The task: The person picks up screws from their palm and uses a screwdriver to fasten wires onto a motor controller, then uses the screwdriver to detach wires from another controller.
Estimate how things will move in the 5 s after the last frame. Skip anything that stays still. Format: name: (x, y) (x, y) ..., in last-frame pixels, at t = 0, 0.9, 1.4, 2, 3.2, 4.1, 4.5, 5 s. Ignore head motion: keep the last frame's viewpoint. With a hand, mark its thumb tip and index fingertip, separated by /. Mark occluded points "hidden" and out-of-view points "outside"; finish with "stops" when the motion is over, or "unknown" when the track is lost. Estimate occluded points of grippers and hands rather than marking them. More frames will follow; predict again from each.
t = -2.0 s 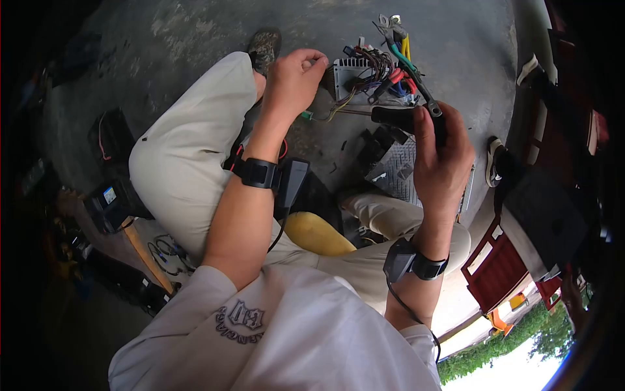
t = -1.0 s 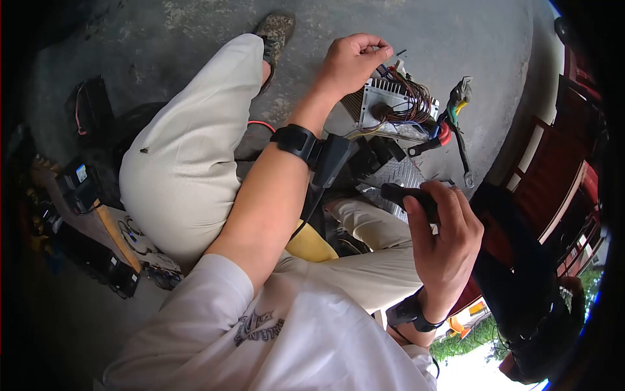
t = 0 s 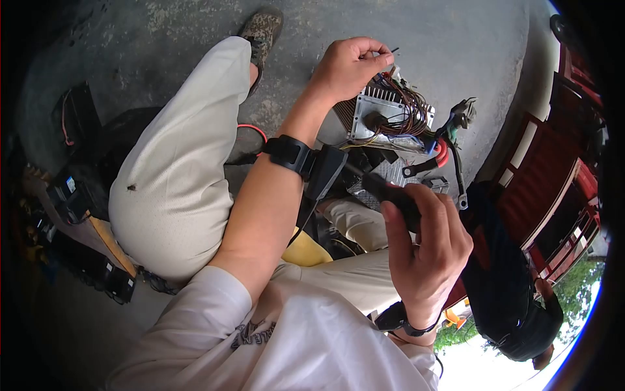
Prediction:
black and red screwdriver: (385, 193) (410, 239) (413, 260) (417, 267) (453, 178) (441, 166) (439, 160) (430, 160)
left hand: (389, 62)/(386, 60) (365, 82)/(364, 76) (362, 95)/(359, 86) (362, 98)/(364, 86) (361, 98)/(362, 90) stops
right hand: (396, 205)/(419, 188) (411, 259)/(441, 242) (415, 278)/(441, 265) (418, 286)/(445, 275) (472, 201)/(496, 184) (463, 187)/(486, 175) (463, 184)/(484, 166) (442, 205)/(449, 190)

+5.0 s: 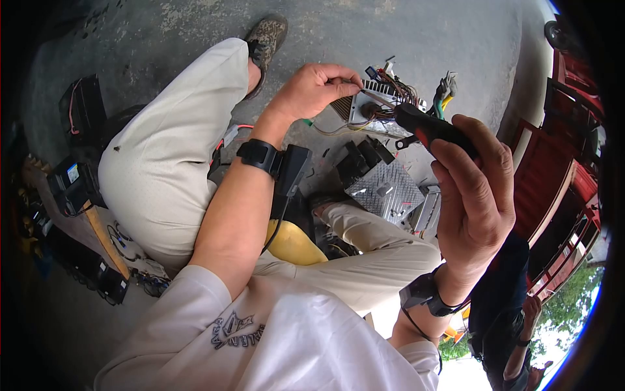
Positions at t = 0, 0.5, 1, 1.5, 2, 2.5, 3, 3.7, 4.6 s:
left hand: (357, 92)/(360, 87) (358, 90)/(361, 87) (347, 73)/(353, 64) (356, 101)/(365, 80) (360, 97)/(366, 78) (358, 98)/(366, 78) (346, 24)/(351, 8) outside outside
right hand: (434, 168)/(437, 142) (432, 169)/(440, 148) (433, 141)/(443, 110) (434, 152)/(447, 110) (426, 136)/(453, 112) (423, 140)/(452, 113) (425, 151)/(455, 125) (430, 146)/(456, 114) (423, 147)/(457, 117)

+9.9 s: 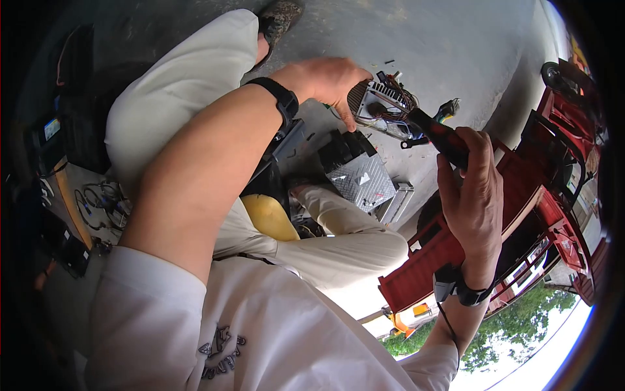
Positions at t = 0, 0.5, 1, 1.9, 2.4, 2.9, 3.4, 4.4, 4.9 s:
black and red screwdriver: (430, 129) (427, 133) (426, 135) (429, 125) (428, 126) (430, 133) (434, 136) (434, 148) (435, 142)
left hand: (348, 127)/(368, 84) (347, 123)/(366, 83) (346, 122)/(367, 84) (353, 125)/(361, 88) (367, 102)/(378, 84) (364, 99)/(375, 86) (419, 144)/(435, 111) (411, 143)/(423, 124) (409, 140)/(419, 121)
right hand: (442, 157)/(460, 128) (435, 153)/(456, 134) (431, 155)/(450, 139) (443, 141)/(465, 134) (445, 153)/(463, 130) (439, 151)/(459, 132) (448, 130)/(466, 158) (435, 157)/(454, 162) (442, 156)/(463, 136)

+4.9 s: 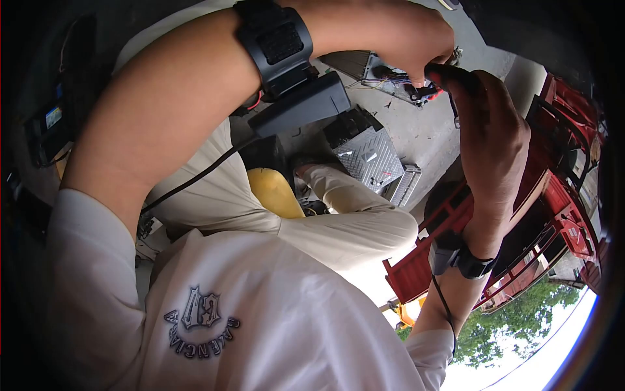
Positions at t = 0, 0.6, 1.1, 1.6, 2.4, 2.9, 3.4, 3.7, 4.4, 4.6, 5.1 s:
black and red screwdriver: (445, 76) (450, 75) (449, 77) (449, 80) (446, 81) (449, 82) (452, 78) (450, 81) (447, 81) (449, 79) (463, 93)
right hand: (454, 90)/(471, 69) (460, 83)/(473, 64) (452, 88)/(470, 83) (456, 95)/(470, 74) (457, 98)/(472, 82) (455, 93)/(473, 74) (459, 91)/(470, 72) (457, 102)/(469, 84) (451, 98)/(467, 77) (453, 92)/(468, 65) (477, 115)/(495, 93)

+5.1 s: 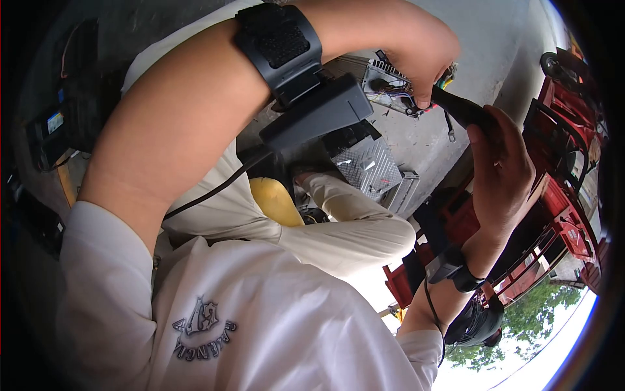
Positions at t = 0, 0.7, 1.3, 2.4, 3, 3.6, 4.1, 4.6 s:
black and red screwdriver: (457, 108) (465, 256) (451, 205) (448, 184) (438, 184) (439, 184) (427, 183) (468, 236)
handful of small screws: hidden (435, 125) (436, 141) (435, 145) hidden hidden hidden hidden
single small screw: hidden hidden hidden (442, 142) (434, 145) (428, 148) (425, 148) (423, 141)
left hand: (418, 104)/(418, 84) (467, 112)/(467, 133) (458, 108)/(470, 133) (464, 113)/(470, 140) (452, 132)/(462, 157) (429, 135)/(427, 150) (429, 138)/(420, 154) (431, 126)/(424, 141)
right hand: (470, 128)/(488, 107) (510, 291)/(510, 261) (443, 175)/(459, 170) (440, 157)/(452, 142) (427, 162)/(436, 152) (427, 161)/(436, 152) (419, 153)/(430, 146) (507, 299)/(501, 273)

